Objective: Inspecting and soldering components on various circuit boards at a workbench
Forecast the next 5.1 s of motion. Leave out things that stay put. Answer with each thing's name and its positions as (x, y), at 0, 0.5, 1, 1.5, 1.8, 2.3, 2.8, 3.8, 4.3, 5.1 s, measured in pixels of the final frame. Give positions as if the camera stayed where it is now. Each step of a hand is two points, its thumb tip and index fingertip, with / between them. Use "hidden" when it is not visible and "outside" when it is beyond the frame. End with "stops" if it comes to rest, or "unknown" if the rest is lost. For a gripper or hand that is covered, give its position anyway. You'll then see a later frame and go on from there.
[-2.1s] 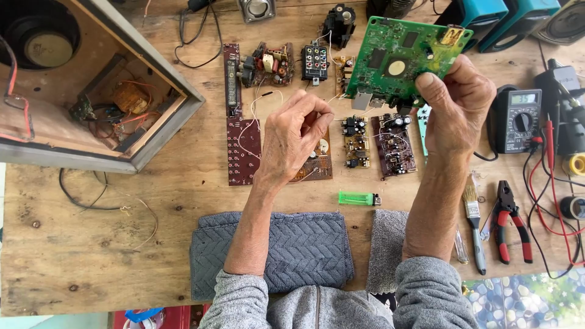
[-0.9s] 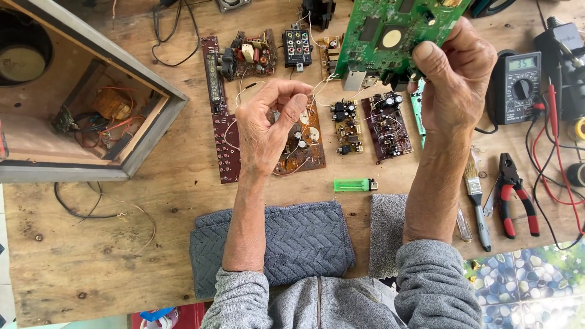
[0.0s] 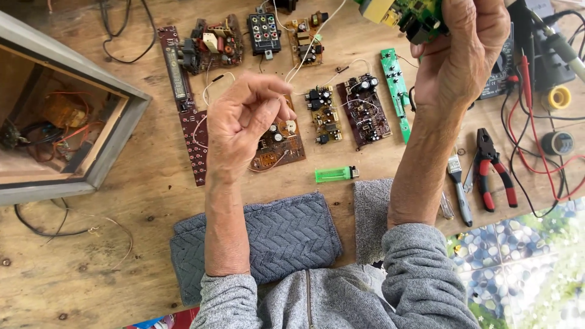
square green circuit board with white lead: (407, 13) (394, 22) (409, 36) (389, 29) (374, 30) (341, 37) (319, 51) (297, 63) (312, 87) (357, 43)
left hand: (279, 101)/(287, 90) (293, 118)/(305, 113) (293, 110)/(301, 108) (275, 91)/(281, 88) (253, 91)/(260, 88) (220, 94)/(267, 104) (294, 101)/(265, 58) (277, 94)/(271, 67) (294, 107)/(297, 85) (287, 102)/(291, 76)
right hand: (455, 0)/outside (446, 1)/(457, 2) (464, 17)/(493, 9) (429, 12)/(460, 4) (401, 23)/(403, 18) (365, 33)/(377, 47) (343, 53)/(343, 46) (309, 44)/(314, 44) (311, 45)/(319, 40) outside

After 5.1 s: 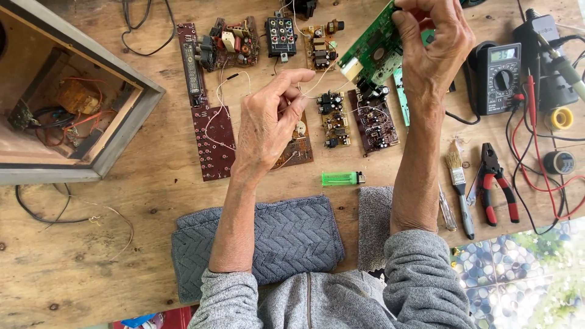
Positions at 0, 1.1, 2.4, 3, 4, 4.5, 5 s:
square green circuit board with white lead: (377, 50) (390, 37) (371, 44) (372, 44) (379, 21) (374, 28) (368, 36)
left hand: (304, 102)/(312, 76) (328, 105)/(333, 83) (255, 143)/(267, 132) (256, 137)/(269, 126) (263, 129)/(275, 118) (284, 105)/(288, 82) (320, 109)/(311, 61)
right hand: (394, 4)/(401, 7) (419, 19)/(424, 19) (392, 23)/(391, 18) (394, 24)/(392, 19) outside unknown

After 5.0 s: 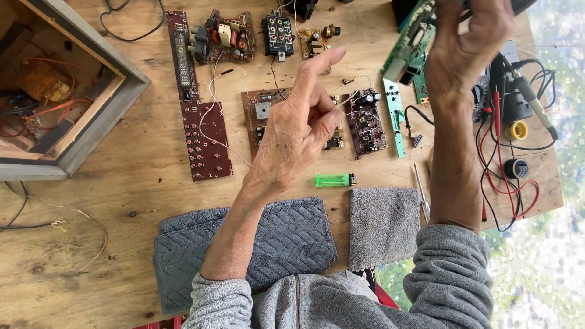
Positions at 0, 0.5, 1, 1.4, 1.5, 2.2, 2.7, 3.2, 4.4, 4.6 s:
square green circuit board with white lead: (364, 45) (360, 52) (353, 58) (359, 58) stops
left hand: (339, 111)/(340, 62) (339, 129)/(340, 125) (343, 146)/(338, 140) (338, 146)/(335, 140) (337, 143)/(333, 140) (326, 126)/(342, 121) (330, 123)/(355, 116) (338, 113)/(357, 98) (377, 86)/(385, 85) (383, 91)/(391, 92)

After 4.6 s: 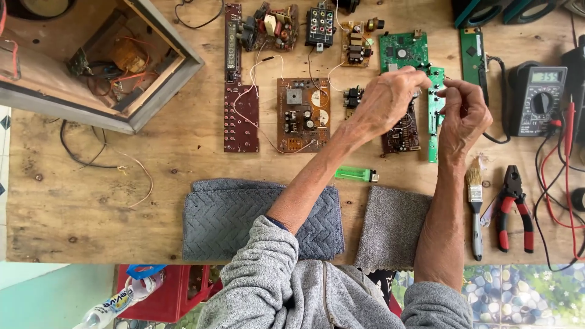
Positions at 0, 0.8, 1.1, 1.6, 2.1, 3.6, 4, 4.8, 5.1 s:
narrow bright green button circuit board: (436, 112) (436, 112) (436, 112) (436, 112) (436, 112) (451, 115) (454, 113) (457, 114) (452, 114)
left hand: (418, 86)/(427, 89) (439, 98)/(448, 90) (435, 89)/(436, 90) (432, 79)/(434, 78) (437, 83)/(440, 82) (440, 86)/(443, 86) stops
right hand: (451, 85)/(446, 83) (436, 96)/(434, 94) (439, 91)/(437, 91) (458, 96)/(464, 97) (431, 109)/(458, 97) (436, 129)/(467, 102) (443, 126)/(463, 109) (471, 115)/(467, 106) (445, 115)/(469, 106)

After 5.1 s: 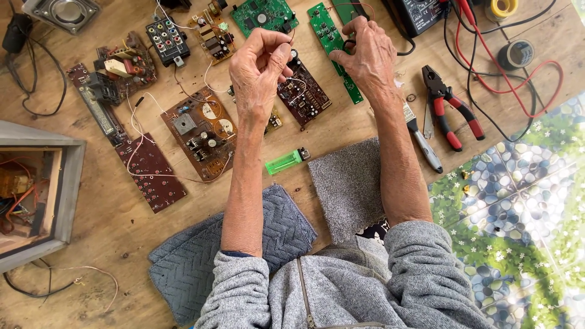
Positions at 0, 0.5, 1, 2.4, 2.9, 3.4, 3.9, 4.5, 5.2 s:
narrow bright green button circuit board: (335, 52) (327, 39) (330, 32) (332, 42) (332, 45) (330, 47) (333, 45) (332, 42) (328, 42)
left hand: (286, 46)/(289, 43) (296, 51)/(297, 53) (302, 56)/(301, 61) (308, 67)/(317, 64) (312, 67)/(320, 63) (319, 67)/(322, 69) (315, 67)/(314, 66) (314, 67)/(336, 47) (327, 60)/(327, 64)
right hand: (331, 56)/(346, 35) (336, 44)/(342, 31) (341, 16)/(346, 17) (337, 27)/(340, 28) (336, 30)/(337, 31) (331, 33)/(334, 34) (334, 30)/(333, 28) (330, 31)/(332, 33) (330, 32)/(335, 32)

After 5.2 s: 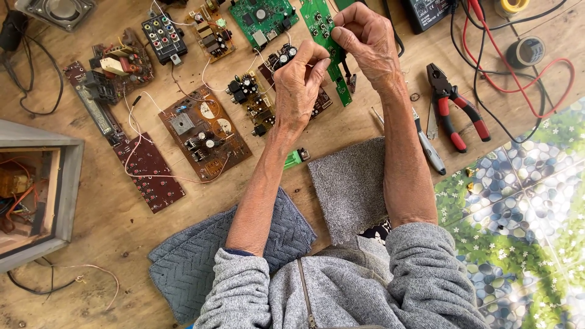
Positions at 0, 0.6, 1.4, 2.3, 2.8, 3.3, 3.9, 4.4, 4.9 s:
left hand: (326, 59)/(326, 63) (317, 58)/(318, 62) (316, 62)/(318, 68) (310, 61)/(310, 58) (314, 57)/(316, 50) (325, 56)/(318, 56) (321, 51)/(321, 59) (319, 54)/(318, 60) (319, 57)/(320, 60)
right hand: (331, 29)/(335, 30) (332, 27)/(339, 28) (325, 41)/(331, 31) (327, 33)/(336, 28) (327, 33)/(337, 26) (329, 32)/(337, 25) (328, 28)/(331, 20) stops

